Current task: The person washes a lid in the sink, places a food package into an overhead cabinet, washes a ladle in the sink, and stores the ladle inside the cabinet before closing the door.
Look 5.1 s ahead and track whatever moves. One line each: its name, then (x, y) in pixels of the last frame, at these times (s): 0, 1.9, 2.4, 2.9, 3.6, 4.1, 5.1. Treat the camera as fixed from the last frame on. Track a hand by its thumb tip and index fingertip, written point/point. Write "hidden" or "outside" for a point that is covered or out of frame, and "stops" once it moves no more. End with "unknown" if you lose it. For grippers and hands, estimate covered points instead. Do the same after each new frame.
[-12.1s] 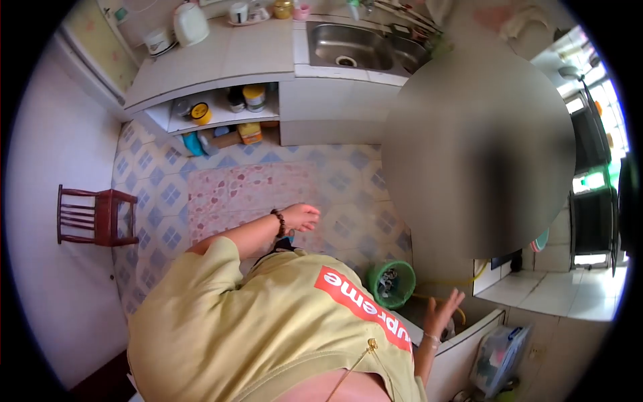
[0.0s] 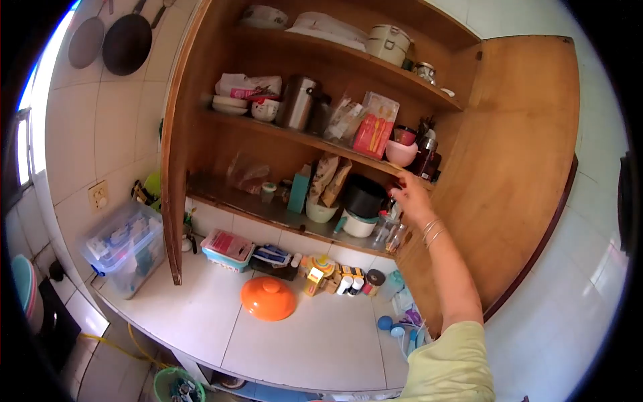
white plastic ladle: (448, 92) hidden hidden (417, 122) (225, 320) (201, 381) (212, 392)

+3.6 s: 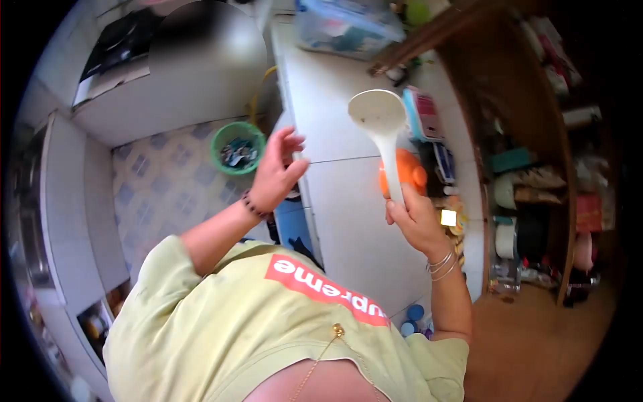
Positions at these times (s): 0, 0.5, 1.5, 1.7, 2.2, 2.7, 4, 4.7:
white plastic ladle: (385, 136) (280, 146) (273, 165) (285, 161) (292, 150) (269, 173) (167, 173) (44, 203)
left hand: (300, 161)/(295, 129) (278, 132)/(236, 112) (225, 150)/(263, 139) (239, 156)/(273, 145) (247, 155)/(238, 131) (254, 158)/(237, 110) (166, 149)/(156, 145) (40, 214)/(44, 196)
right hand: (392, 204)/(389, 198) (302, 208)/(303, 203) (330, 187)/(317, 170) (335, 181)/(325, 162) (315, 199)/(305, 194) (302, 220)/(293, 223) (189, 200)/(186, 209) (48, 191)/(55, 204)

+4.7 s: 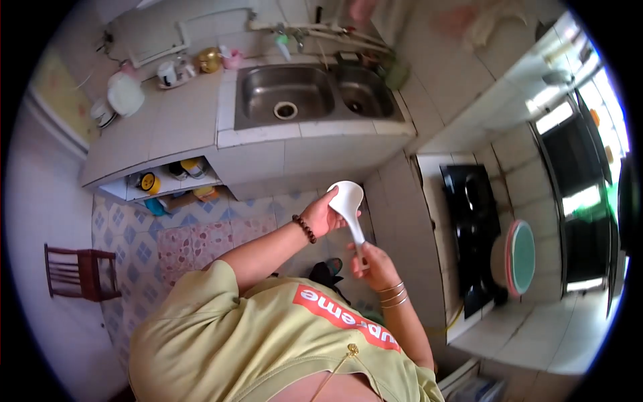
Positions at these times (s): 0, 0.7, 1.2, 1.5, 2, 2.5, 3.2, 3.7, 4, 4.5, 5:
white plastic ladle: (350, 211) (310, 114) (299, 82) (305, 81) (310, 83) (303, 75) (304, 73) (301, 70) (299, 73) (293, 77) (287, 72)
metal faucet lever: (299, 42) (299, 42) (300, 38) (303, 42) (308, 40) (313, 47) (313, 47) (313, 47) (313, 47) (313, 47) (302, 43)
left hand: (335, 188)/(352, 193) (292, 102)/(303, 104) (295, 79)/(294, 78) (293, 74)/(299, 78) (299, 76)/(304, 80) (289, 72)/(299, 72) (292, 65)/(298, 67) (301, 68)/(310, 72) (303, 74)/(305, 74) (295, 76)/(300, 78) (286, 73)/(293, 75)
right hand: (367, 244)/(350, 248) (366, 102)/(361, 98) (298, 38)/(307, 37) (304, 41)/(304, 35) (303, 38)/(302, 30) (295, 76)/(295, 73) (302, 66)/(304, 72) (304, 64)/(303, 66) (303, 68)/(303, 69) (311, 47)/(309, 51) (299, 39)/(302, 36)

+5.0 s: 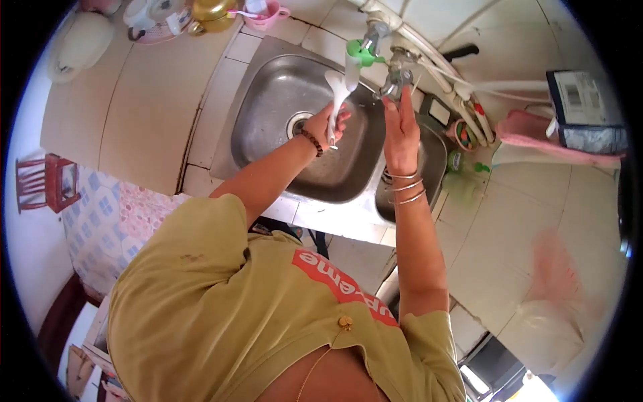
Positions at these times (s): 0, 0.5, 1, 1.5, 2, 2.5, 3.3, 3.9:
white plastic ladle: (338, 97) (363, 151) (404, 267) (356, 351) (332, 366) (339, 372) (284, 400) outside
left hand: (334, 102)/(343, 108) (362, 159)/(363, 161) (393, 282)/(397, 275) (361, 348)/(364, 342) (344, 357)/(348, 351) (340, 369)/(349, 365) (323, 371)/(318, 366) (245, 394)/(241, 390)
right hand: (391, 106)/(402, 89) (362, 197)/(367, 189) (377, 292)/(379, 286) (331, 363)/(329, 360) (314, 376)/(311, 374) (324, 380)/(321, 378) (272, 400)/(268, 397) (230, 399)/(229, 398)

